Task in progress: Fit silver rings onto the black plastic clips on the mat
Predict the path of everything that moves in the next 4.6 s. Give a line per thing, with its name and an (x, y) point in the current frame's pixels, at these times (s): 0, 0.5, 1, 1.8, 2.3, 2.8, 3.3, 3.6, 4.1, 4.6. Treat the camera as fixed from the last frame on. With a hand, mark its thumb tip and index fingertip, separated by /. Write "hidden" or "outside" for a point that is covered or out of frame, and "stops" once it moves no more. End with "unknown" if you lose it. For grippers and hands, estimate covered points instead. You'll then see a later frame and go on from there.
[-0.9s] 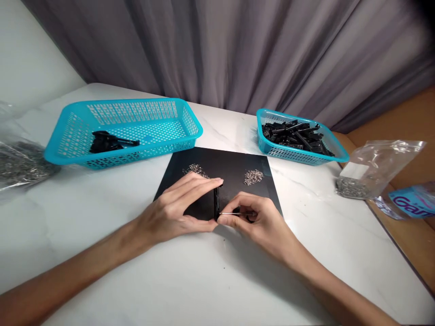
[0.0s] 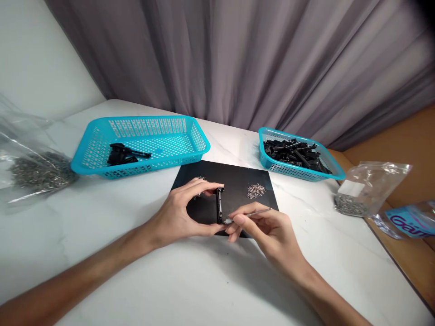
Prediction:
black plastic clip: (219, 206) (220, 207) (212, 195) (211, 196) (213, 199) (216, 198) (218, 205) stops
thin metal tool: (245, 216) (250, 216) hidden hidden hidden (253, 200) (244, 191) (239, 189) hidden hidden
left hand: (219, 220)/(225, 188) (219, 220)/(225, 189) (214, 209)/(214, 180) (215, 209)/(215, 179) (215, 213)/(216, 182) (222, 218)/(221, 179) (221, 223)/(221, 187) (222, 223)/(221, 187) (224, 222)/(221, 187) (227, 224)/(223, 187)
right hand: (238, 219)/(231, 226) (243, 215)/(233, 228) (251, 203)/(240, 193) (236, 186)/(233, 179) (244, 180)/(240, 184) (233, 195)/(228, 185) (236, 193)/(232, 190) (232, 191)/(232, 193) (223, 190)/(222, 192) (229, 192)/(222, 192)

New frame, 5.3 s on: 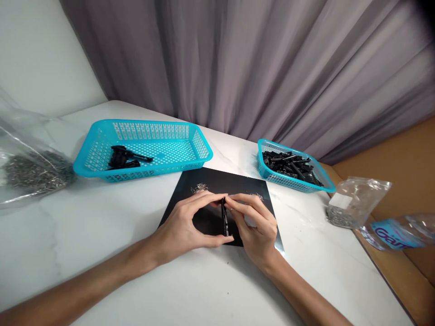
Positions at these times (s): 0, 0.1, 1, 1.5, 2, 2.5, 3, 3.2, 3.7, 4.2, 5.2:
thin metal tool: hidden hidden (237, 218) (246, 203) (246, 208) (239, 213) (235, 219) (246, 216) (239, 220) (236, 219) (250, 202)
left hand: (230, 237)/(227, 198) (229, 238)/(228, 198) (229, 237)/(231, 200) (228, 237)/(226, 198) (229, 234)/(230, 196) (227, 232)/(231, 197) (227, 232)/(233, 199) (229, 232)/(234, 197) (226, 227)/(235, 196) (225, 225)/(240, 197) (228, 243)/(230, 202)
right hand: (237, 206)/(224, 202) (237, 207)/(225, 205) (239, 212)/(226, 203) (234, 203)/(228, 200) (240, 204)/(232, 203) (238, 205)/(231, 206) (240, 208)/(232, 211) (241, 204)/(236, 202) (243, 205)/(237, 213) (244, 206)/(236, 213) (238, 200)/(235, 205)

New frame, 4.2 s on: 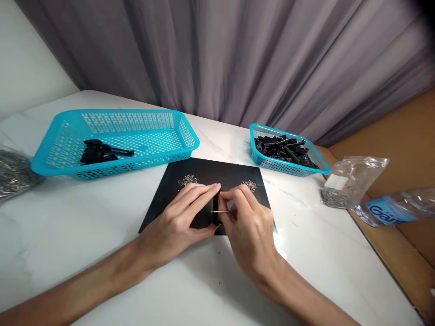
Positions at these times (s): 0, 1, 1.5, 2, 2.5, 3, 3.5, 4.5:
black plastic clip: (215, 208) (213, 215) (214, 222) (212, 220) (211, 221) (205, 202) (281, 145) hidden
black plastic clip: hidden hidden hidden hidden hidden hidden (91, 152) (136, 149)
thin metal tool: (222, 212) (236, 192) (236, 199) (234, 198) (233, 200) (220, 217) hidden hidden
left hand: (212, 218)/(225, 189) (215, 237)/(215, 194) (217, 241)/(221, 202) (216, 242)/(216, 201) (216, 241)/(215, 203) (214, 233)/(209, 191) (106, 160)/(107, 155) (148, 154)/(137, 153)
right hand: (230, 197)/(222, 205) (222, 192)/(221, 197) (214, 203)/(224, 204) (237, 188)/(230, 202) (223, 200)/(216, 217) (206, 216)/(206, 206) (274, 137)/(269, 140) (178, 190)/(171, 196)

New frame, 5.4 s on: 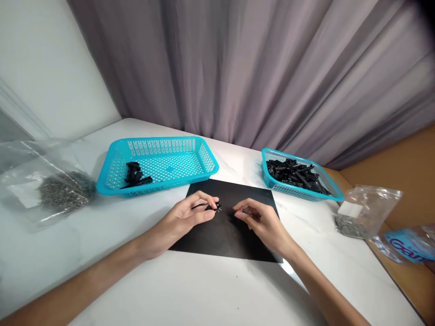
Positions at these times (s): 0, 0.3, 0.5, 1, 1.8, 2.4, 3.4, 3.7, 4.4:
black plastic clip: (211, 207) (216, 212) (218, 218) (219, 216) (220, 217) (220, 219) (220, 221) (223, 226) (225, 233)
thin metal tool: (247, 214) (246, 214) (245, 214) (245, 217) (238, 221) (239, 223) (240, 233) (241, 233) (243, 235)
left hand: (214, 210)/(214, 208) (221, 227)/(217, 218) (225, 236)/(223, 204) (225, 233)/(225, 199) (223, 231)/(224, 200) (218, 227)/(226, 207) (218, 228)/(224, 207) (221, 233)/(228, 211) (224, 239)/(235, 216)
right hand: (238, 213)/(235, 214) (235, 215)/(236, 218) (235, 215)/(235, 218) (233, 217)/(232, 216) (232, 223)/(232, 224) (229, 226)/(228, 226) (227, 236)/(224, 238) (234, 241)/(227, 246) (226, 247)/(229, 246)

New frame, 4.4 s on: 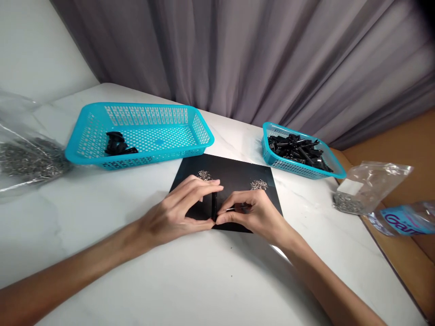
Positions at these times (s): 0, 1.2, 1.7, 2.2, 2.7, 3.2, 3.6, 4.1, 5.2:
black plastic clip: (214, 207) (210, 197) (209, 200) (208, 192) (208, 188) (211, 194) (215, 199) (217, 206) (217, 208)
thin metal tool: (235, 210) (242, 201) (235, 209) (241, 208) (246, 207) (250, 206) (247, 197) (248, 201) (234, 222)
left hand: (214, 214)/(226, 189) (214, 213)/(216, 178) (209, 213)/(213, 180) (212, 207)/(212, 173) (213, 204)/(211, 172) (216, 207)/(215, 175) (220, 223)/(221, 179) (223, 232)/(223, 189) (221, 231)/(221, 190)
right hand: (216, 221)/(219, 221) (232, 206)/(229, 211) (223, 216)/(216, 217) (259, 200)/(250, 184) (261, 197)/(252, 184) (245, 197)/(239, 201) (231, 193)/(229, 189) (234, 193)/(229, 189) (228, 203)/(215, 192)

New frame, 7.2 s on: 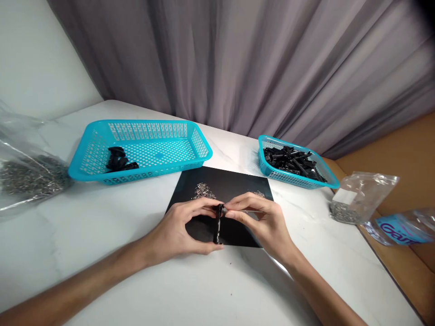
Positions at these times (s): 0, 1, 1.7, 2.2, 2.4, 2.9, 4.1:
black plastic clip: (218, 224) (218, 219) (285, 165) hidden hidden hidden hidden
black plastic clip: hidden hidden hidden hidden (121, 159) (109, 148) (198, 186)
thin metal tool: (247, 212) (252, 198) (246, 201) (242, 203) (241, 204) hidden hidden
left hand: (221, 249)/(224, 208) (222, 244)/(220, 202) (138, 146)/(134, 151) (120, 157)/(117, 162) (120, 163)/(122, 166) (121, 138)/(121, 140) (209, 185)/(204, 181)
right hand: (229, 215)/(228, 215) (260, 197)/(247, 216) (275, 163)/(274, 161) (237, 186)/(233, 183) (202, 218)/(188, 208) (210, 211)/(208, 216) (250, 205)/(247, 206)

